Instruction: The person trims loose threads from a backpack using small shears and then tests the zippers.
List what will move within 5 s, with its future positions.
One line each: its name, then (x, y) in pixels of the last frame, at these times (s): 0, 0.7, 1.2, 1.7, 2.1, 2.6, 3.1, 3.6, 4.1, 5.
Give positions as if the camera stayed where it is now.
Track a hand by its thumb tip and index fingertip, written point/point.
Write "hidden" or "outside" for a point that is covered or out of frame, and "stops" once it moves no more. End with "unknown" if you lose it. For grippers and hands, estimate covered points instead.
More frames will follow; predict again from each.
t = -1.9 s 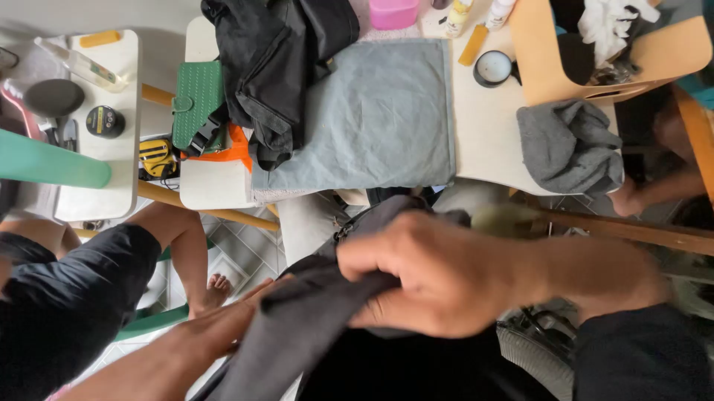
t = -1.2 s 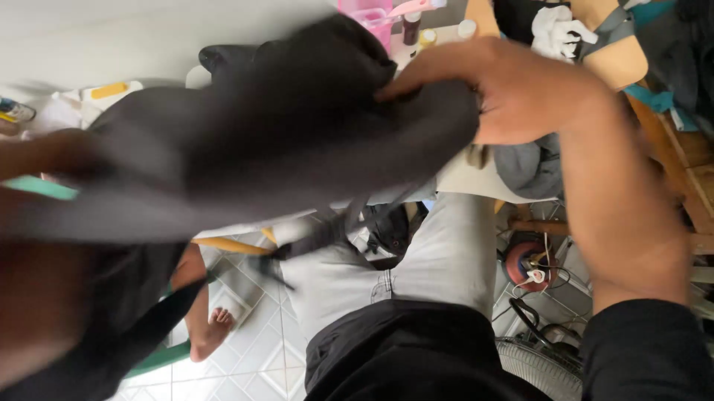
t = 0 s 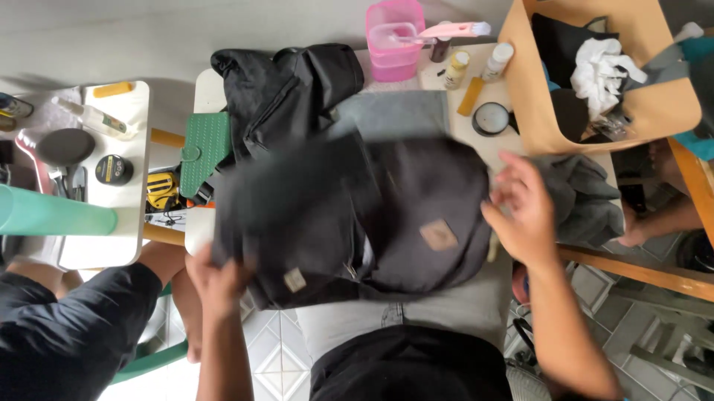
dark grey backpack: (351, 221) (405, 330) (408, 325) (406, 318) (406, 317) (405, 316) (403, 313) (402, 308) stops
black waist bag: (284, 91) (280, 112) (269, 97) (283, 108) (274, 91) (287, 92) (288, 90) (247, 21) (295, 126) (272, 125)
round black jar lid: hidden hidden hidden hidden hidden hidden hidden (284, 62) (284, 62) (415, 121)
left hand: (244, 261)/(231, 244) (295, 137)/(247, 120) (213, 44)/(201, 17) (263, 182)/(273, 91) (250, 116)/(245, 101) (282, 110)/(254, 87) (263, 131)/(277, 71) (200, 50)/(208, 30) (284, 142)/(285, 108) (412, 150)/(432, 92)
right hand: (480, 211)/(505, 156) (518, 334)/(515, 346) (512, 333)/(515, 347) (508, 326)/(515, 348) (511, 332)/(512, 346) (508, 340)/(510, 345) (512, 340)/(508, 346) (513, 342)/(504, 333) (514, 339)/(504, 337) (503, 343)/(512, 342)

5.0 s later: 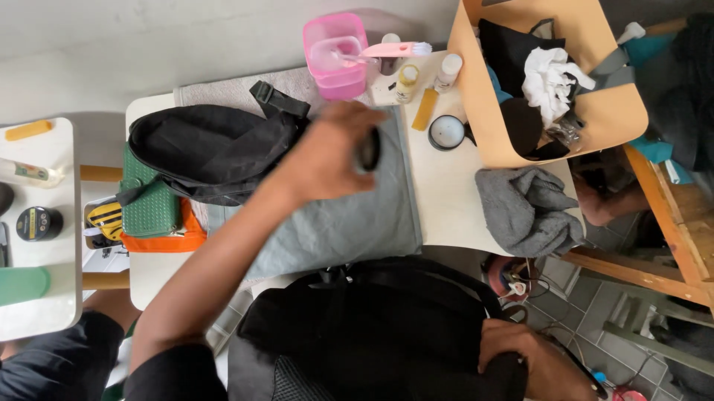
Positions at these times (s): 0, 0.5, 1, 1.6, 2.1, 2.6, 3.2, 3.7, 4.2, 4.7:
dark grey backpack: (374, 343) (408, 338) (404, 337) (371, 347) (368, 348) (366, 347) (368, 344) (368, 341) (362, 350) (377, 342)
black waist bag: (218, 150) (218, 150) (218, 150) (234, 150) (186, 70) (212, 99) (198, 114) stops
round black jar lid: (369, 148) (449, 132) (451, 131) (441, 132) stops
green woven wallet: (150, 198) (150, 198) (150, 198) (150, 198) (150, 198) (150, 198) (135, 204) (118, 251) (147, 152) (188, 126)
left hand: (370, 178)/(385, 116) (432, 144)/(469, 93) (452, 152)/(452, 120) (229, 204)/(255, 135) (179, 88)/(188, 59) (233, 151)/(225, 87) (169, 213)/(57, 154) (134, 265)/(52, 185) (160, 205)/(115, 106) (179, 263)/(229, 193)
right hand: (477, 378)/(486, 377) (513, 386)/(506, 376) (503, 379)/(507, 377) (493, 394)/(484, 375) (495, 396)/(482, 391) (492, 382)/(487, 390) (489, 378)/(481, 382) (495, 375)/(484, 378) (486, 386)/(471, 381) (513, 359)/(489, 353)

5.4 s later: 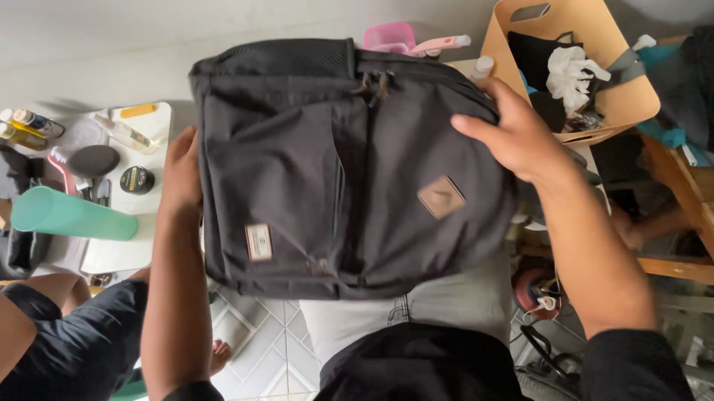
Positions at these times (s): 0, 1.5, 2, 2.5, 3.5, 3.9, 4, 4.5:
dark grey backpack: (351, 176) (340, 143) (320, 124) (298, 103) (338, 163) (343, 170) stops
left hand: (205, 123)/(206, 131) (192, 127)/(185, 129) unknown
right hand: (452, 124)/(464, 90) (481, 131)/(504, 124) unknown

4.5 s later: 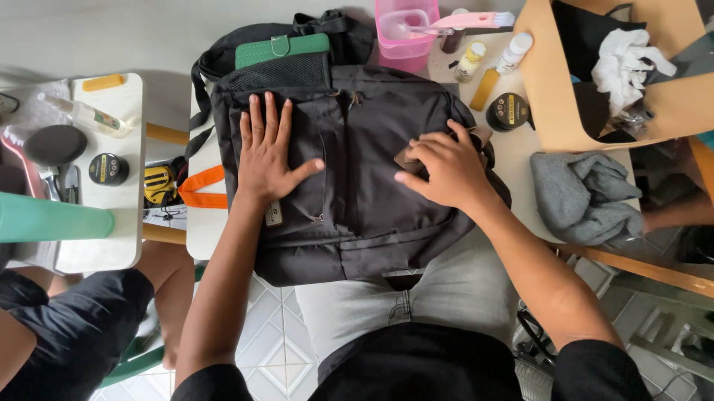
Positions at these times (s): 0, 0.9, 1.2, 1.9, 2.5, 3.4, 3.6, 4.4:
dark grey backpack: (355, 173) (341, 172) (335, 168) (340, 166) (341, 168) (344, 167) (345, 166) (352, 166)
left hand: (326, 166)/(288, 101) (414, 140)/(393, 128) (412, 138)/(393, 134) (385, 222)/(374, 215) (399, 258)/(400, 254) (382, 257)/(386, 267) (383, 258)/(386, 266) (284, 277)/(247, 283)
right hand: (400, 174)/(415, 157) (524, 144)/(527, 140) (433, 223)/(447, 209) (430, 223)/(428, 210) (437, 236)/(440, 249) (437, 245)/(435, 251) (436, 246)/(436, 252) (416, 256)/(411, 237)

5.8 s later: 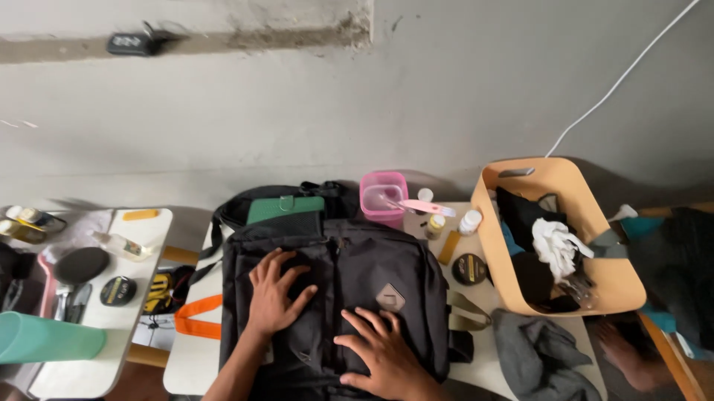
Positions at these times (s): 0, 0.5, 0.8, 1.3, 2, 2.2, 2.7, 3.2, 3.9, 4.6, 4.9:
dark grey backpack: (335, 312) (335, 312) (335, 312) (329, 322) stops
left hand: (314, 289)/(307, 268) (306, 284)/(296, 264) (311, 251)/(302, 236) (330, 245)/(321, 221) (317, 232)/(316, 241) (316, 233)/(315, 245) (315, 235)/(315, 246) (316, 235)/(312, 246) (322, 233)/(318, 244) (341, 244)/(344, 250) (342, 245)/(344, 251)
right hand: (342, 379)/(337, 342) (345, 367)/(353, 360) (345, 291)/(342, 277) (348, 237)/(354, 235) (353, 248)/(354, 231) (364, 237)/(364, 227) (363, 233)/(363, 244) (367, 233)/(367, 245) (323, 257)/(321, 250) (359, 240)/(353, 232) (349, 244)/(346, 233)

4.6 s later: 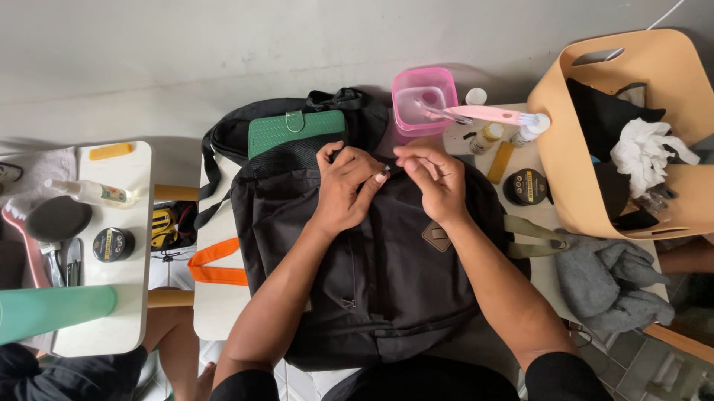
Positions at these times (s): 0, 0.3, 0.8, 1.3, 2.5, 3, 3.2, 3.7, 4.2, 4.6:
left hand: (385, 171)/(386, 178) (386, 172)/(385, 179) (384, 174)/(387, 176) (349, 186)/(354, 166) (359, 173)/(363, 165) (352, 167)/(349, 160) (335, 160)/(338, 155) (375, 169)/(372, 163) stops
right hand: (404, 164)/(395, 153) (393, 169)/(388, 156) (392, 170)/(390, 160) (407, 159)/(402, 154) (369, 170)/(370, 170) (365, 169)/(367, 166) (372, 166)/(372, 165) (382, 157)/(376, 157) (384, 154)/(379, 156) (408, 184)/(406, 191)

